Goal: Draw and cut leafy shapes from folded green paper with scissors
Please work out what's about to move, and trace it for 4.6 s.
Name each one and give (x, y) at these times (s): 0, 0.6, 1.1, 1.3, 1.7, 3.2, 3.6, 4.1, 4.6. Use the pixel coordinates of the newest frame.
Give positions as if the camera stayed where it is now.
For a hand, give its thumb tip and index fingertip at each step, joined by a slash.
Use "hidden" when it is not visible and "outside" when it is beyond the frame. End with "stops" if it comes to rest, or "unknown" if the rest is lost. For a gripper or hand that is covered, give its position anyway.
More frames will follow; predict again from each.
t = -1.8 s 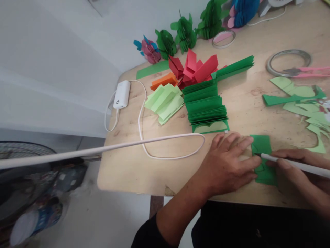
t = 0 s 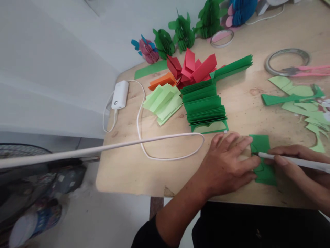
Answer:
white pen: (298, 162) (298, 163) (299, 163) (299, 163) (299, 164) (301, 165) (304, 164) (303, 165) (312, 183)
right hand: (276, 161)/(268, 158) (275, 162)/(267, 159) (278, 161)/(268, 159) (278, 162)/(268, 158) (277, 162)/(268, 159) (280, 162)/(272, 160) (285, 163)/(277, 161) (281, 161)/(273, 157) (290, 177)/(275, 161)

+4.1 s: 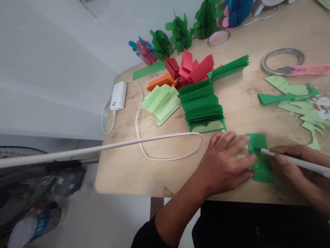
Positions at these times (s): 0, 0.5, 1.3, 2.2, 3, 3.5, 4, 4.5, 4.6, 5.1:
white pen: (299, 163) (307, 180) (310, 207) (305, 184) (302, 184) (302, 184) (305, 187) (307, 189) (307, 190) (309, 193)
left hand: (255, 174)/(252, 159) (255, 174)/(254, 158) (255, 174)/(251, 153) stops
right hand: (277, 159)/(270, 155) (286, 175)/(271, 159) (280, 179)/(269, 168) (274, 175)/(269, 167) (271, 175)/(267, 168) (273, 175)/(269, 168) (276, 176)/(272, 170) (279, 179)/(273, 171) (279, 179)/(273, 171) (283, 182)/(277, 174)

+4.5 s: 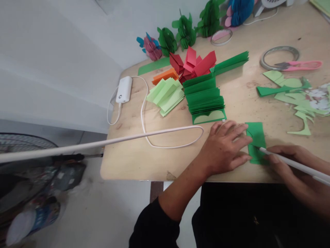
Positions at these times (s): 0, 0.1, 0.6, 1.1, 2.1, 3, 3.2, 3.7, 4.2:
right hand: (272, 158)/(268, 153) (272, 158)/(267, 153) (275, 160)/(270, 155) (274, 160)/(270, 157) (274, 160)/(272, 159) (274, 159)/(273, 158) (271, 159)/(268, 159) (267, 158)/(265, 158) (267, 159)/(264, 159)

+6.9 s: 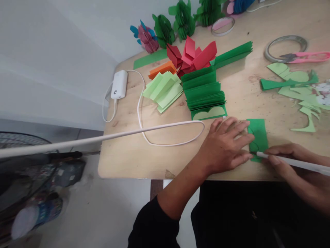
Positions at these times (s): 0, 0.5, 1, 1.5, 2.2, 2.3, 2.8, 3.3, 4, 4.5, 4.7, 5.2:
white pen: (295, 163) (297, 163) (314, 164) (308, 192) (316, 196) (309, 190) (294, 180) (292, 180) (267, 131) (259, 124) stops
folded green paper strip: (258, 141) (258, 141) (258, 141) (259, 141) (260, 142) (258, 142) (255, 139) (254, 139) (247, 132) (248, 133) (249, 134) (250, 135)
green leafy paper template: hidden hidden hidden hidden (251, 141) (251, 142) (259, 152) (256, 151) (251, 143) (236, 159) stops
left hand: (251, 154)/(250, 138) (251, 154)/(250, 138) (252, 155)/(250, 138) (253, 149)/(249, 135) (246, 145)/(243, 140) (242, 145)/(240, 142) (260, 159)/(253, 146) (254, 151)/(248, 141) (255, 152)/(246, 141) (257, 154)/(247, 142) stops
right hand: (268, 157)/(266, 158) (271, 158)/(269, 158) (290, 159)/(276, 148) (275, 160)/(272, 146) (276, 160)/(279, 148) (276, 159)/(274, 145) (273, 156)/(268, 142) (271, 157)/(265, 144) (256, 120)/(250, 113) (250, 116)/(251, 107) (250, 116)/(250, 108) (247, 115)/(246, 108)

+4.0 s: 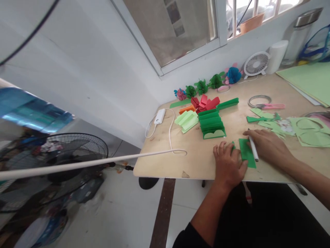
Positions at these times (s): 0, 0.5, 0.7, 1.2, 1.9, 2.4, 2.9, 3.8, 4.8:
white pen: (253, 147) (247, 142) (245, 141) (243, 140) (242, 141) (233, 138) (241, 138) (230, 136) (230, 136)
folded green paper strip: (247, 153) (250, 156) (250, 156) (251, 156) (250, 156) (244, 153) (235, 151) (229, 149) (227, 145)
green leafy paper template: (235, 147) (224, 155) stops
left hand: (248, 163)/(241, 154) (248, 163)/(241, 155) (248, 162)/(241, 155) (247, 162)/(241, 155) (223, 152)/(226, 150) (239, 142)/(236, 140) (232, 140)/(227, 145) (223, 141)/(220, 146) (217, 139)/(215, 145)
right hand: (247, 141)/(243, 136) (245, 139)/(245, 133) (244, 139)/(245, 134) (241, 138)/(241, 133) (242, 138)/(240, 136) (235, 136)/(234, 134) (245, 135)/(239, 134) unknown

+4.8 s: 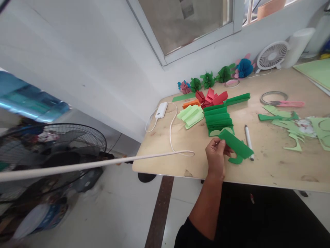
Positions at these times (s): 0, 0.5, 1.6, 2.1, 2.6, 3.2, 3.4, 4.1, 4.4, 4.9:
folded green paper strip: (236, 144) (248, 148) (254, 152) (245, 145) (243, 144) (246, 145) stops
blue-handled thread snips: hidden (307, 158) (288, 158) (287, 162) (273, 173) (270, 169) stops
left hand: (227, 137)/(223, 143) (235, 139)/(230, 146) (266, 153)/(262, 163) (254, 145)/(253, 156) (253, 142)/(249, 148) (259, 141)/(256, 153) stops

